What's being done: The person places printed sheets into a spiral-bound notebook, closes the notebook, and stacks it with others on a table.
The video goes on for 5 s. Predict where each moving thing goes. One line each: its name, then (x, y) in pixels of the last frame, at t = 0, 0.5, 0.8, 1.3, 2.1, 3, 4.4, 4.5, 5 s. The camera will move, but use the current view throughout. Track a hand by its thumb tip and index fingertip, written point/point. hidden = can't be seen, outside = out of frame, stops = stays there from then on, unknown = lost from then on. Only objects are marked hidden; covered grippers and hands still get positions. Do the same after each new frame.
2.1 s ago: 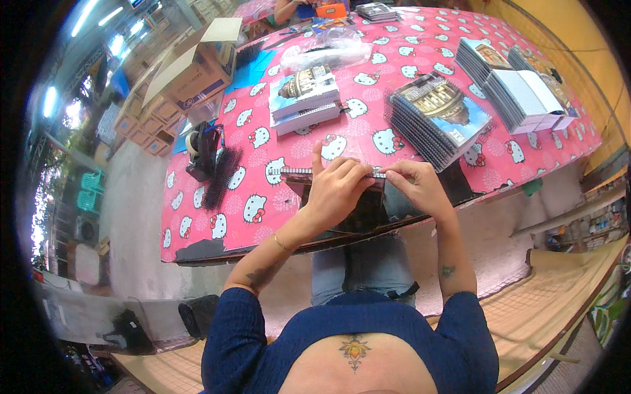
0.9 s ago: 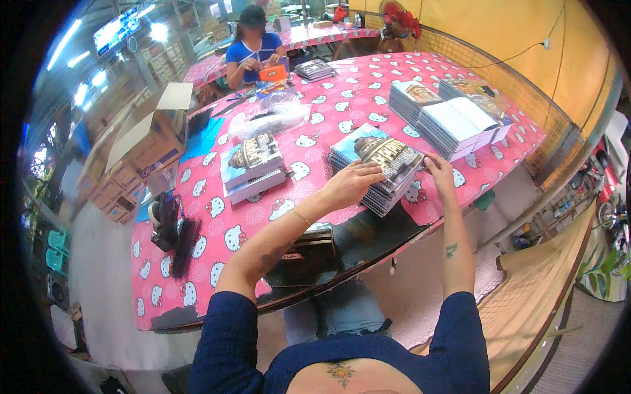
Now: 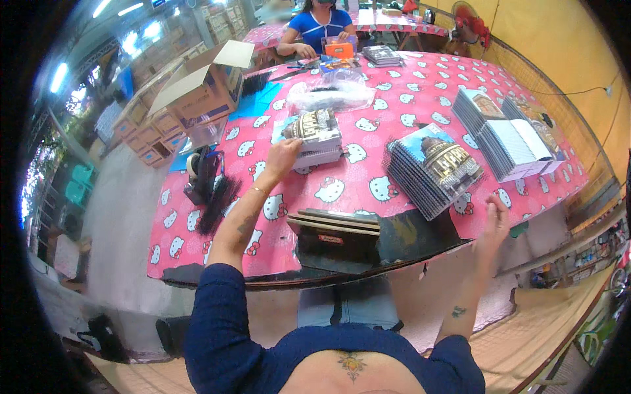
spiral notebook with domed building cover: (307, 129) (368, 206) (346, 215) (342, 221) (341, 220) (338, 218) (341, 220) (335, 224) (341, 222)
black spiral binding coil: hidden hidden hidden hidden (264, 230) (274, 217) (292, 211) (304, 211) (320, 212)
left hand: (293, 147)/(298, 140) (342, 186)/(358, 174) (329, 205)/(338, 193) (249, 191)/(244, 185) (292, 219)/(292, 210) (307, 218)/(302, 200) (343, 232)/(326, 196) (345, 257)/(337, 221) (353, 253)/(347, 214)
right hand: (488, 205)/(488, 196) (391, 226)/(395, 208) (369, 231)/(374, 215) (370, 227)/(381, 203) (309, 215)/(310, 210) (325, 216)/(321, 209) (349, 223)/(346, 207) (360, 226)/(359, 200) (368, 224)/(378, 203)

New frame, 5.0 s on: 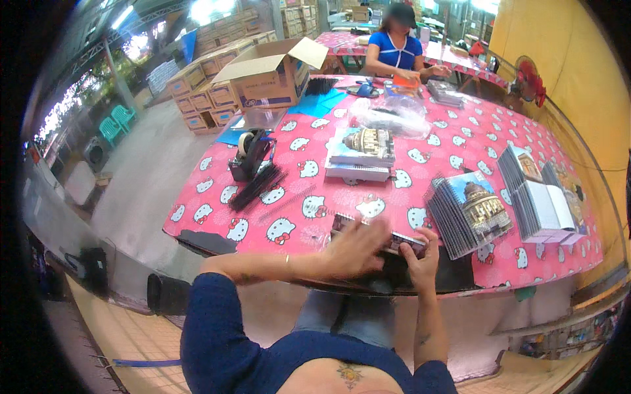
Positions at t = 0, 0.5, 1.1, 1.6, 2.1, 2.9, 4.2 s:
spiral notebook with domed building cover: (379, 236) (376, 233) (374, 235) (378, 236) (478, 146) (487, 205) (479, 202)
left hand: (379, 269)/(385, 231) (391, 262)/(400, 226) (398, 270)/(406, 235) (401, 246)/(404, 239) (461, 150)/(468, 134) (449, 152)/(445, 138) (365, 160)/(366, 157)
right hand: (399, 246)/(414, 230) (400, 250)/(401, 243) (401, 251)/(401, 242) (415, 244)/(416, 243) (510, 233)/(529, 218) (468, 232)/(477, 217) (399, 179)/(402, 171)

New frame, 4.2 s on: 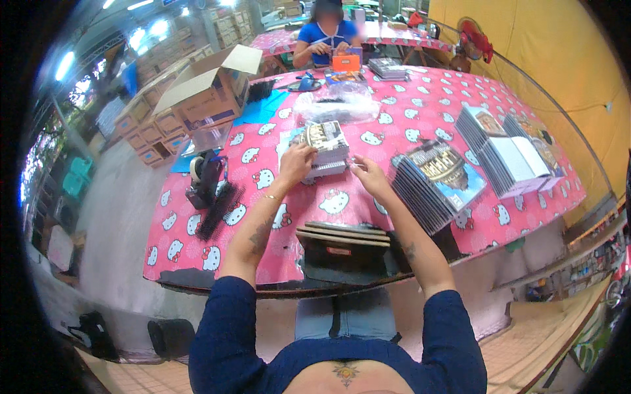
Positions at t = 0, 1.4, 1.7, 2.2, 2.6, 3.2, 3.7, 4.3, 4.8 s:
spiral notebook with domed building cover: (314, 141) (310, 136) (311, 135) (306, 131) (385, 192) (387, 221) (341, 235) (347, 240) (351, 240)
black spiral binding coil: (246, 221) (246, 221) (246, 221) (246, 221) (246, 221) (246, 221) (246, 221) (239, 229) (258, 237)
left hand: (314, 156)/(314, 152) (322, 146)/(317, 146) (323, 146)/(318, 146) (313, 142)/(311, 133) (363, 172)/(378, 157) (376, 205)/(388, 193) (341, 249)/(352, 220) (263, 202)/(258, 196) (288, 219)/(285, 211)
right hand: (352, 166)/(354, 157) (338, 137)/(339, 136) (340, 142)/(341, 136) (331, 118)/(333, 114) (391, 213)/(392, 199) (391, 235)/(393, 222) (377, 243)/(385, 217) (376, 241)/(403, 208) (315, 232)/(316, 228)

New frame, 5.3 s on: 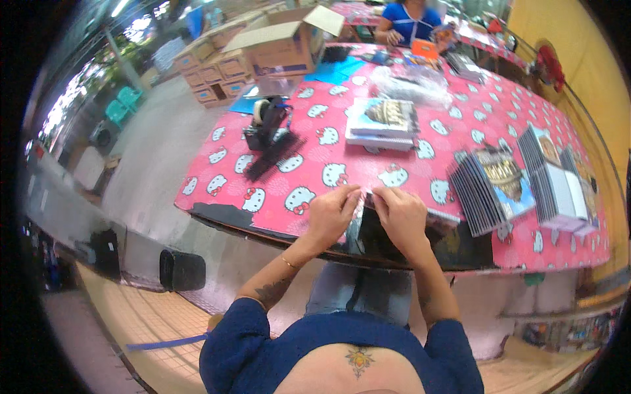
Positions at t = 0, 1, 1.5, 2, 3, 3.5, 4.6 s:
spiral notebook with domed building cover: (412, 211) (407, 212) (408, 210) (407, 210) (400, 212) (390, 210) (391, 202)
black spiral binding coil: (325, 197) (342, 194) (347, 198) (354, 192) (388, 199) (383, 200) (392, 193)
left hand: (360, 195)/(356, 191) (377, 200)/(375, 187) (386, 215)/(369, 175) (398, 221)/(390, 179) (403, 229)/(404, 186) (398, 236)/(403, 193) (423, 217)/(426, 200)
right hand: (374, 198)/(378, 193) (389, 200)/(392, 190) (395, 205)/(393, 196) (417, 214)/(411, 201) (419, 219)/(428, 207) (416, 225)/(419, 212) (435, 222)/(433, 209)

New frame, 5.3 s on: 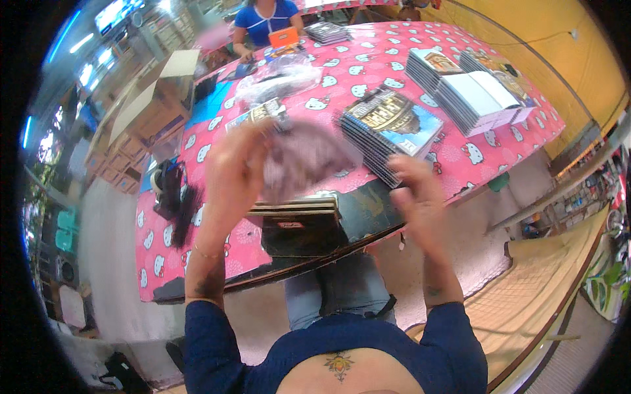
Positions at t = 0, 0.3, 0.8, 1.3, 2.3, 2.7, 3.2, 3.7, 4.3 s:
spiral notebook with domed building cover: (301, 158) (385, 88) (398, 121) (393, 118) stops
left hand: (262, 149)/(270, 126) (368, 131)/(388, 122) (373, 153)/(396, 144) (264, 144)/(274, 127) (251, 152)/(248, 139) (256, 146)/(255, 140) (252, 132)/(254, 120) (249, 139)/(250, 126) (252, 134)/(251, 123)
right hand: (396, 187)/(399, 162) (503, 221)/(504, 217) (378, 246)/(382, 244) (382, 256)/(386, 253) (378, 257)/(381, 254) (427, 267)/(426, 265) (297, 129)/(297, 117) (288, 119)/(292, 115) (274, 94)/(278, 93)

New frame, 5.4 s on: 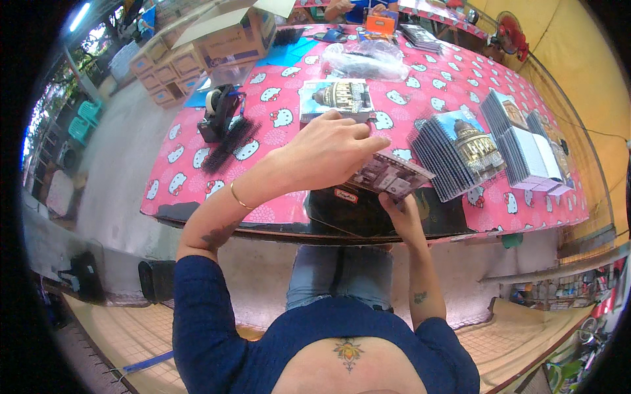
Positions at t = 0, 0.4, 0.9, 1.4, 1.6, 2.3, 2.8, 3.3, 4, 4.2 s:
spiral notebook with domed building cover: (380, 174) (356, 176) (373, 179) (376, 181) (373, 180) (375, 178) (375, 178) (378, 183) (378, 180) (383, 187)
black spiral binding coil: hidden hidden (231, 148) (280, 170) (283, 178) (294, 162) (306, 163) (324, 167) (324, 157) (347, 172)
left hand: (362, 161)/(384, 142) (319, 151)/(293, 124) (251, 137)/(245, 132) (313, 163)/(313, 154) (316, 173)/(317, 163) (334, 171)/(329, 160) (351, 206)/(330, 166) (358, 206)/(348, 165) (375, 199)/(367, 159) (373, 203)/(368, 177)
right hand: (381, 195)/(385, 178) (377, 189)/(398, 164) (393, 191)/(408, 168) (339, 172)/(339, 164) (336, 169)/(338, 164) (341, 171)/(341, 166) (352, 168)/(346, 159) (375, 180)/(367, 168) (381, 188)/(383, 156) (400, 193)/(414, 161)

